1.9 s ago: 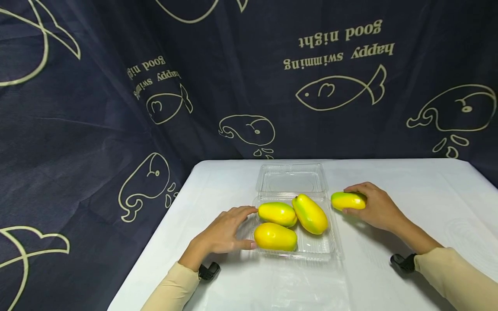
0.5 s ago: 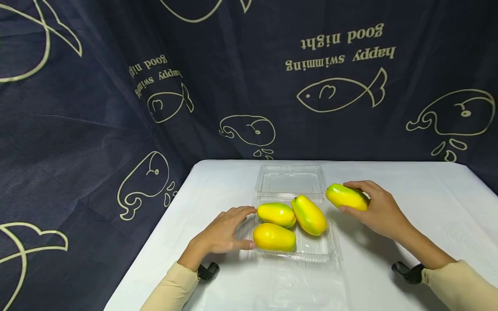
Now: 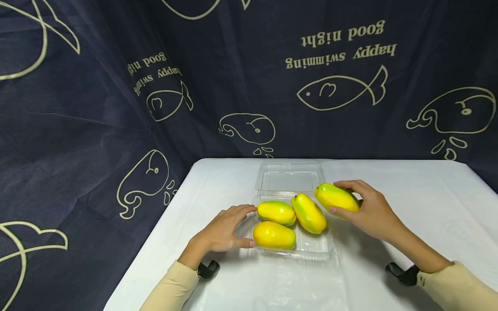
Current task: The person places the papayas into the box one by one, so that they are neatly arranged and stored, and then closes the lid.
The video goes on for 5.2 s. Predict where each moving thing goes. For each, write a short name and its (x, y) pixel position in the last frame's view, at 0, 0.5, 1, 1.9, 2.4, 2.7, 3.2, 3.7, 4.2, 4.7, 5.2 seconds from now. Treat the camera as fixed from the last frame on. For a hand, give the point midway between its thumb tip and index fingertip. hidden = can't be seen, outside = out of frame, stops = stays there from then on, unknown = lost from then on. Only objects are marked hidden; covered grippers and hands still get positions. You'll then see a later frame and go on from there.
yellow-green papaya: (337, 200) (323, 209) (311, 223) (306, 232) (307, 233) stops
right hand: (333, 198) (319, 206) (306, 222) (301, 235) (303, 235) (304, 235) (305, 234) (319, 212) (329, 193) (324, 187) (321, 184)

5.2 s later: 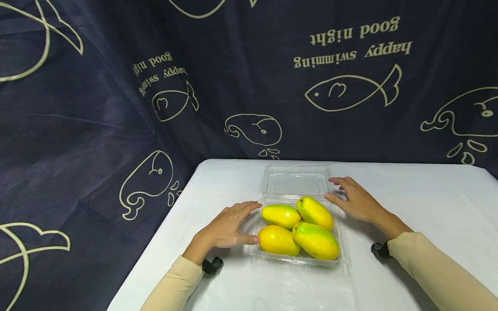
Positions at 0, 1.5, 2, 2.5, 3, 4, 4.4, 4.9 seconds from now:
clear plastic box with hinged lid: (298, 216) (299, 208) (299, 206) (299, 206) (299, 205) (299, 207) (298, 209) (297, 212)
left hand: (261, 223) (262, 223) (262, 223) (262, 223) (262, 223) (262, 224) (259, 221) (251, 208)
right hand: (329, 188) (328, 185) (333, 180) (335, 179) (335, 178) (335, 183) (336, 186) (340, 191)

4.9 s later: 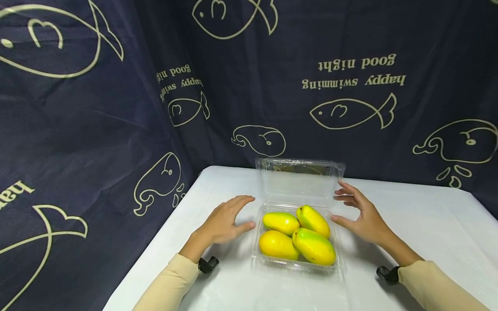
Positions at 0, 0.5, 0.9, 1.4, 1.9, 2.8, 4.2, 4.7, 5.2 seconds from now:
clear plastic box with hinged lid: (299, 216) (298, 218) (299, 221) (299, 223) (299, 228) (298, 233) stops
left hand: (255, 211) (247, 191) (252, 182) (254, 194) (256, 204) (256, 228) (255, 236) stops
right hand: (338, 201) (339, 205) (341, 211) (341, 216) (343, 222) (345, 241) (342, 248) stops

